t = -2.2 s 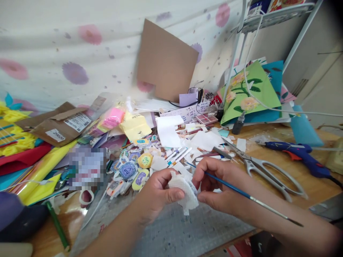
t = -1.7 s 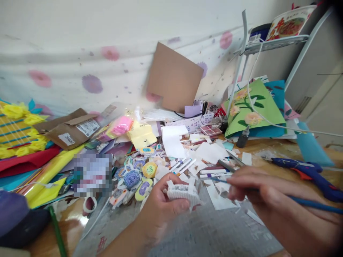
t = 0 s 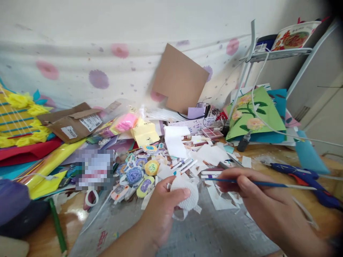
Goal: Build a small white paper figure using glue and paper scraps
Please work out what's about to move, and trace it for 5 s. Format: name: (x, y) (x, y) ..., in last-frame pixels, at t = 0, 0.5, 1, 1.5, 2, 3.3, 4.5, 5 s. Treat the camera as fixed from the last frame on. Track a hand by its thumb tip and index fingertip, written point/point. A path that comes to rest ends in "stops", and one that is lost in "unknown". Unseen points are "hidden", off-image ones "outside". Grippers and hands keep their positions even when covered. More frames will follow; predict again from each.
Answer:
white paper figure: (185, 193) (189, 199) (190, 200) (192, 196) (170, 200) (197, 243) stops
thin blue paintbrush: (265, 184) (243, 209) (234, 205) (250, 204) (242, 201) (244, 200) (245, 202) (248, 240)
left hand: (191, 188)/(188, 183) (199, 201)/(196, 192) (202, 206)/(195, 201) (187, 183)/(184, 186) (175, 187)/(181, 188) (201, 204)/(198, 216) (212, 215)/(206, 229) outside
right hand: (233, 180)/(224, 179) (206, 199)/(212, 196) (200, 205)/(214, 199) (217, 188)/(222, 190) (229, 189)/(225, 192) (222, 193)/(223, 207) (220, 197)/(229, 230) (230, 232)/outside

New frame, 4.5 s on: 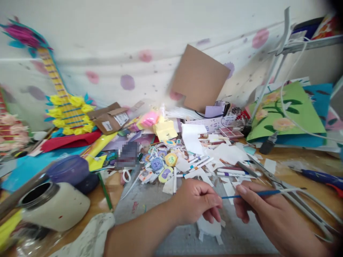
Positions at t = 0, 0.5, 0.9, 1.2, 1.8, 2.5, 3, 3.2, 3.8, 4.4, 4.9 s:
thin blue paintbrush: (260, 193) (276, 238) hidden hidden hidden hidden hidden hidden hidden hidden hidden
left hand: (226, 199)/(220, 211) (215, 233)/outside (216, 253)/outside outside outside outside unknown
right hand: (234, 186)/(242, 216) (242, 209)/(254, 244) (275, 252)/outside (286, 243)/outside outside outside outside outside outside outside outside

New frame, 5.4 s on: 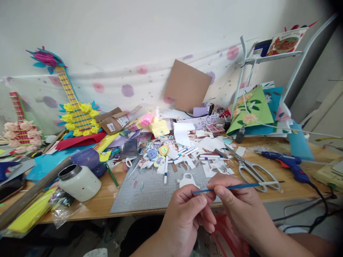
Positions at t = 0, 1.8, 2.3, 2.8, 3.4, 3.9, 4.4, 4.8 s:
white paper figure: (188, 183) (188, 183) (188, 182) (189, 187) (191, 178) (197, 178) (202, 178) (203, 183)
thin blue paintbrush: (236, 187) (269, 156) hidden hidden (245, 157) stops
left hand: (207, 196)/(209, 204) (246, 245)/(236, 247) (185, 191)/(189, 174) (188, 196)/(194, 178) (185, 182)/(184, 167) (191, 179)/(195, 174) (182, 176)/(184, 179) (188, 186)/(180, 198)
right hand: (214, 187)/(211, 190) (269, 159)/(261, 157) (237, 168)/(232, 160) (201, 182)/(198, 183) (192, 172)/(193, 163) (198, 172)/(199, 163) (204, 172)/(204, 162) (206, 176)/(205, 165)

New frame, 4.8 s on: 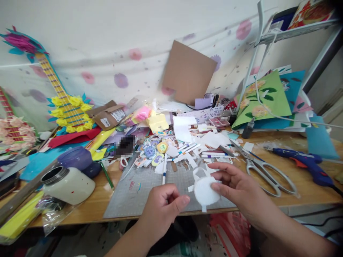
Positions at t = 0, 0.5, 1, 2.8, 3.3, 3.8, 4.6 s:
white paper figure: (206, 190) (200, 195) (176, 186) (183, 191) (183, 191) (180, 191) (185, 177)
left hand: (188, 195)/(179, 209) (196, 196)/(192, 198) (170, 180)/(168, 183) (243, 231)/(246, 247) unknown
right hand: (210, 183)/(209, 167) (220, 185)/(220, 178) (242, 186)/(232, 176) outside (227, 223)/(205, 208) (186, 202)/(180, 192) (186, 183)/(183, 182)

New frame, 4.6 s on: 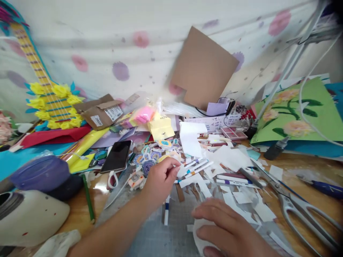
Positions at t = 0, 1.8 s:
left hand: (177, 169)/(179, 169) (194, 211)/(200, 214)

